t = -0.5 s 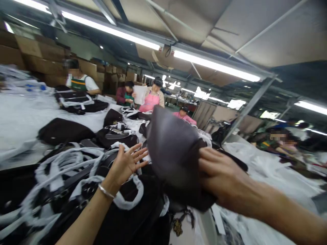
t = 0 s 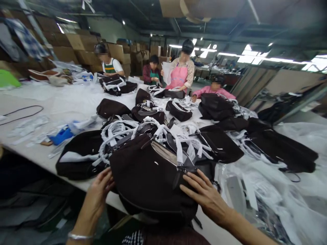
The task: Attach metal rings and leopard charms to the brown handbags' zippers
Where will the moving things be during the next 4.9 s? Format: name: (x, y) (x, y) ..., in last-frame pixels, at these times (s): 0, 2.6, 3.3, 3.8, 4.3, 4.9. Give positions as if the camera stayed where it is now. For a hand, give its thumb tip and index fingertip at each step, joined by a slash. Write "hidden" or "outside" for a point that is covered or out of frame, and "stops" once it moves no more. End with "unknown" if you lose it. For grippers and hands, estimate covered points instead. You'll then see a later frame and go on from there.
dark brown handbag with white-wrapped handles: (156, 178) (201, 168) (151, 192) (164, 183) (165, 199) (160, 199)
leopard charm with metal ring: hidden (226, 150) hidden hidden hidden (184, 173)
left hand: (114, 172)/(112, 168) (161, 169)/(151, 153) (167, 173)/(169, 170) (183, 169)/(194, 164) (175, 182)/(183, 183) (180, 187)/(183, 185)
right hand: (200, 191)/(182, 187) (224, 202)/(223, 207) (183, 212)/(182, 215) (186, 213)/(186, 217) (211, 224)/(205, 226) (219, 207)/(217, 209)

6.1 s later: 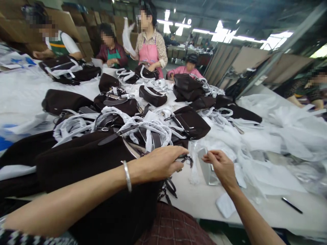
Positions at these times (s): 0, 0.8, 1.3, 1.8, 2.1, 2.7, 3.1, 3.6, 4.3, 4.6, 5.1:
dark brown handbag with white-wrapped handles: (102, 184) (97, 193) (101, 196) (104, 192) (105, 191) (100, 196) stops
leopard charm with metal ring: hidden hidden hidden (144, 166) (143, 168) (135, 179) (136, 175) (133, 181) (140, 176) (141, 179) (135, 180)
left hand: (183, 165)/(191, 154) (151, 159)/(149, 167) (154, 168)/(150, 179) (142, 176)/(151, 168) (141, 171)/(150, 165) (138, 173)/(143, 170) (139, 175)/(143, 169) (141, 171)/(140, 174) (143, 171)/(145, 167) (143, 170)/(148, 171) (139, 170)/(143, 170)
right hand: (205, 153)/(205, 154) (197, 147)/(199, 141) (158, 172)/(156, 173) (157, 177)/(154, 181) (150, 186)/(148, 191) (150, 176)/(148, 181) (148, 171)/(147, 177) (145, 174)/(144, 179) (149, 166)/(151, 171) (150, 172)/(150, 178) (145, 173)/(143, 179)

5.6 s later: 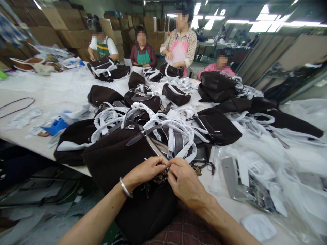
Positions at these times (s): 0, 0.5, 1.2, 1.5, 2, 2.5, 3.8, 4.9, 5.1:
dark brown handbag with white-wrapped handles: (133, 180) (133, 180) (134, 179) (134, 179) (134, 177) (136, 174) (133, 174) stops
leopard charm with metal ring: (161, 178) (161, 178) (166, 167) (165, 167) (166, 169) (172, 172) (166, 168) (165, 172) (165, 172)
left hand: (166, 168)/(168, 169) (168, 165)/(166, 170) (166, 160)/(165, 164) (166, 154)/(163, 158) (168, 160)/(169, 162) (170, 165)/(169, 171) (170, 159)/(168, 162) (165, 163)/(166, 165) (166, 163)/(169, 166)
right hand: (171, 171)/(168, 176) (168, 170)/(166, 174) (191, 161)/(188, 160) (183, 166)/(182, 168) (186, 174)/(182, 175) (186, 168)/(191, 171) (176, 162)/(180, 169) (174, 168)/(179, 170) (174, 169)/(179, 171)

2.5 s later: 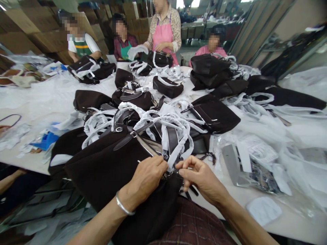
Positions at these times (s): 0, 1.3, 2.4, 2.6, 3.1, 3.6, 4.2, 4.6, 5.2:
leopard charm with metal ring: (166, 176) (159, 172) (158, 177) (157, 177) (155, 179) (158, 178) (157, 180) (155, 181) (155, 182)
left hand: (163, 168)/(164, 173) (162, 161)/(161, 165) (158, 167)/(158, 169) (158, 166)/(161, 169) (161, 165)/(161, 170) (159, 169)/(160, 175) (158, 170)/(159, 174) (158, 172)/(159, 175) (157, 173)/(158, 176)
right hand: (179, 170)/(186, 172) (169, 163)/(174, 170) (167, 171)/(173, 173) (166, 172)/(173, 174) (165, 167)/(174, 173) (168, 172)/(172, 175) (167, 172)/(170, 175) stops

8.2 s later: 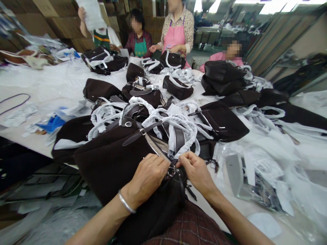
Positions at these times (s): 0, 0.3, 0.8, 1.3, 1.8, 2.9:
left hand: (167, 167)/(166, 171) (167, 167)/(167, 170) (170, 169)/(171, 172) (180, 169)/(183, 168) (182, 178)/(183, 182) (171, 161)/(172, 167)
right hand: (180, 156)/(179, 165) (180, 156)/(179, 165) (181, 169)/(180, 164) (187, 165)/(187, 160) (186, 157)/(188, 154) (178, 162)/(179, 162)

